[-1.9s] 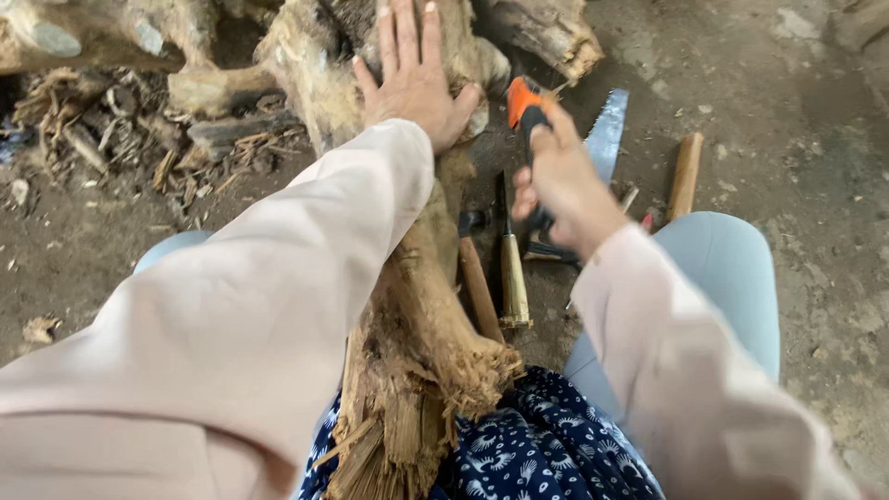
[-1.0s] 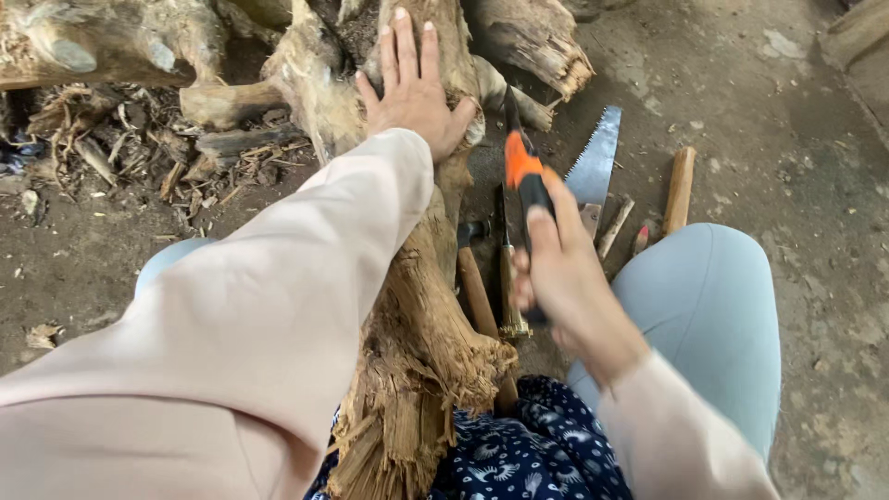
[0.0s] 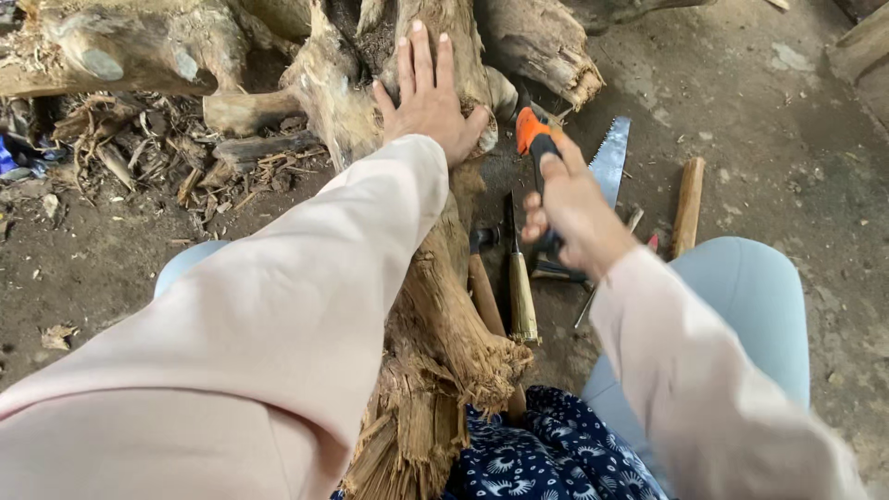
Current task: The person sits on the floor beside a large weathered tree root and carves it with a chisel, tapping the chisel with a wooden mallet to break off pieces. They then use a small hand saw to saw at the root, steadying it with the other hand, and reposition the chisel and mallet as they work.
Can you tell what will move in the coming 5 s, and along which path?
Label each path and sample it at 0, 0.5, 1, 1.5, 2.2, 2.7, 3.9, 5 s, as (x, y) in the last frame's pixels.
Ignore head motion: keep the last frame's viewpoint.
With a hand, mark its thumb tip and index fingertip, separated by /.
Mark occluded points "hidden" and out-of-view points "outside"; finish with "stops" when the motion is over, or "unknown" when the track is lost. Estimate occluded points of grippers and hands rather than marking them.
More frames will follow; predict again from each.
small hand saw with orange and black handle: (533, 135) (538, 177) (540, 143) (531, 138) (529, 135) (534, 155) (532, 179) (534, 179)
right hand: (550, 181)/(554, 151) (554, 211)/(561, 172) (560, 185)/(562, 154) (553, 181)/(552, 151) (547, 178)/(550, 148) (552, 195)/(551, 160) (541, 214)/(547, 177) (543, 218)/(550, 180)

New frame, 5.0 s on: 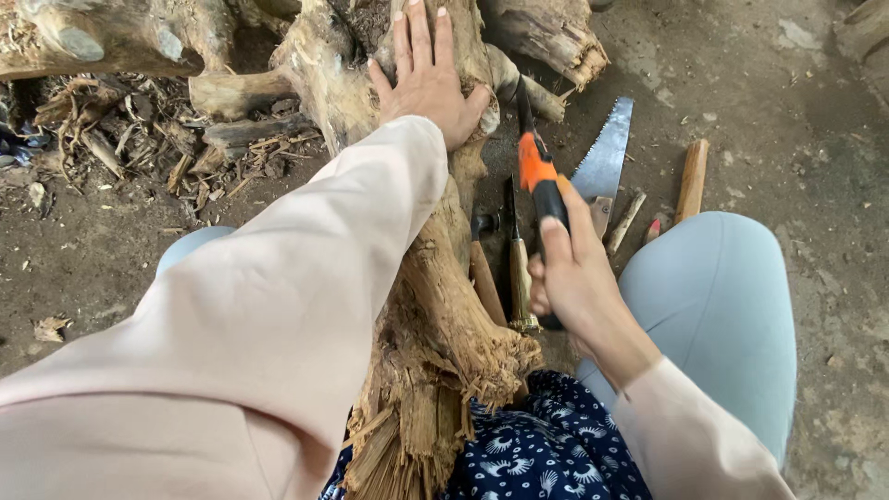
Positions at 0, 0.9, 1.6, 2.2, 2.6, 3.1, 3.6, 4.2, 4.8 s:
small hand saw with orange and black handle: (536, 165) (536, 146) (545, 150) (538, 109) (535, 108) (534, 105) (538, 126) (535, 134) (529, 177)
right hand: (545, 206)/(553, 166) (549, 192)/(555, 158) (567, 179)/(564, 147) (560, 143)/(555, 116) (559, 147)/(554, 116) (550, 146)/(551, 113) (557, 171)/(559, 135) (544, 182)/(551, 145) (526, 214)/(543, 165)

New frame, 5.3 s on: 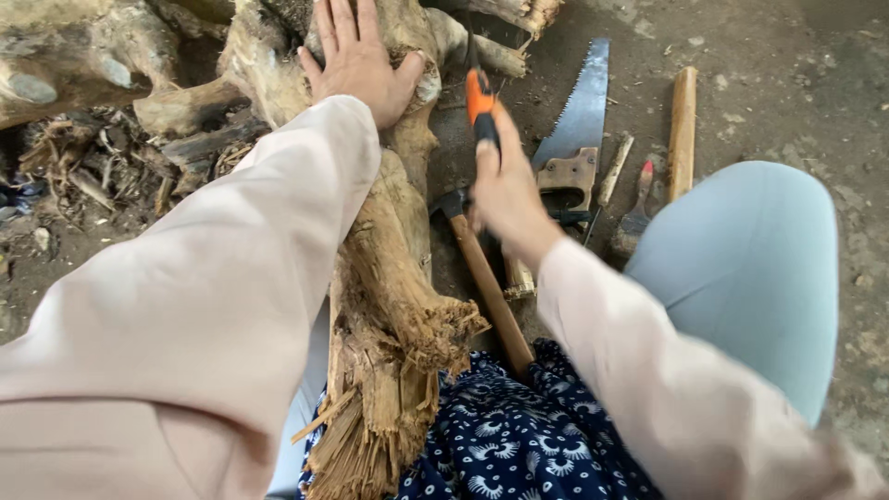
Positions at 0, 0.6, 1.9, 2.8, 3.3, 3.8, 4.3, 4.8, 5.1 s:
small hand saw with orange and black handle: (479, 100) (484, 75) (480, 76) (478, 70) (480, 75) (488, 94) (483, 103) (480, 104) (483, 75)
left hand: (418, 60)/outside (486, 78)/(410, 4) (543, 205)/(534, 210) (544, 190)/(521, 195) (545, 181)/(525, 191) (576, 200)/(533, 200) (555, 212)/(510, 210) (552, 204)/(501, 189) (551, 175)/(519, 176)
right hand: (484, 167)/(496, 122) (480, 100)/(471, 107) (479, 97)/(478, 129) (478, 101)/(477, 121) (483, 98)/(483, 122) (486, 102)/(490, 131) (490, 111)/(486, 129) (481, 124)/(485, 136) (482, 100)/(481, 126)

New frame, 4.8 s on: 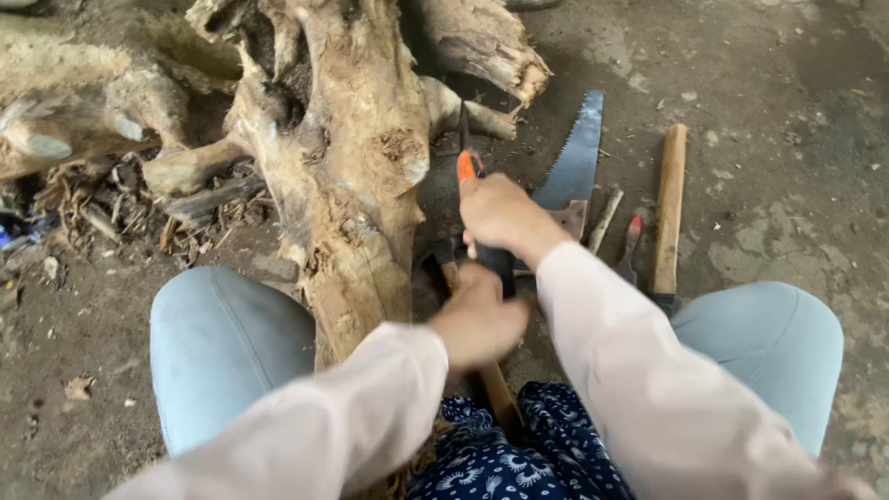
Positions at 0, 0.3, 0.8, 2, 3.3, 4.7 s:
small hand saw with orange and black handle: (468, 169) (472, 145) (470, 170) (468, 128) stops
left hand: (529, 275)/(485, 251) (530, 248)/(502, 241) (520, 284)/(481, 257) (525, 232)/(503, 230) (517, 247)/(492, 249) (504, 251)/(484, 237)
right hand: (471, 183)/(475, 192) (472, 162)/(472, 184) (466, 187)/(472, 184) (467, 180)/(474, 185) (468, 161)/(469, 177) (463, 177)/(473, 181)

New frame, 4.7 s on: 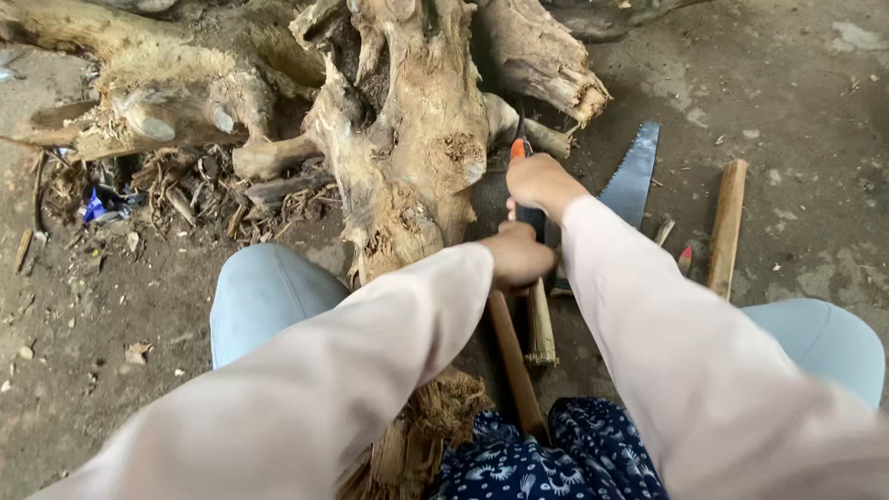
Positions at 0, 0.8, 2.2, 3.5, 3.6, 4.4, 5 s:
small hand saw with orange and black handle: (520, 153) (515, 147) (519, 150) (522, 170) (520, 152) (528, 199) (526, 174)
left hand: (550, 269)/(529, 255) (554, 243)/(510, 238) (559, 249)/(554, 263) (578, 277)/(571, 282) (578, 246)/(568, 255) (595, 303)/(585, 295) (447, 119)/(392, 82)
right hand: (512, 196)/(521, 201) (512, 170)/(503, 179) (512, 151)/(509, 180) (517, 206)/(528, 216) (515, 210)/(527, 214) (528, 202)/(544, 223) (523, 192)/(546, 209)

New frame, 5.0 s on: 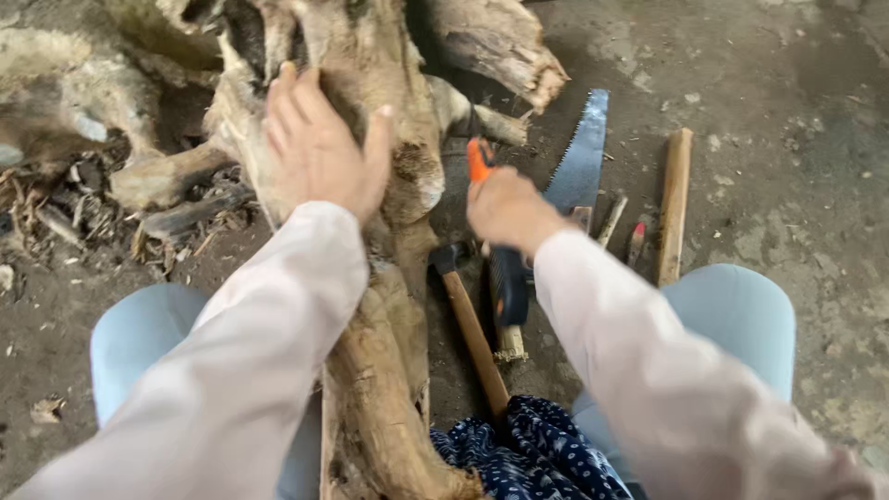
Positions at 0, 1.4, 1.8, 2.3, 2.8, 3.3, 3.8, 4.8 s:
small hand saw with orange and black handle: (481, 162) (487, 146) (487, 177) (485, 182) (483, 183) (478, 151) (480, 140) (486, 165)
left hand: (391, 118)/(317, 73) (396, 107)/(295, 58) stops
right hand: (479, 184)/(504, 199) (491, 181)/(496, 206) (483, 199)/(504, 213) (479, 207)/(499, 223) (478, 206)/(492, 232) (474, 187)/(481, 214) (476, 185)/(483, 198) (484, 184)/(499, 196)

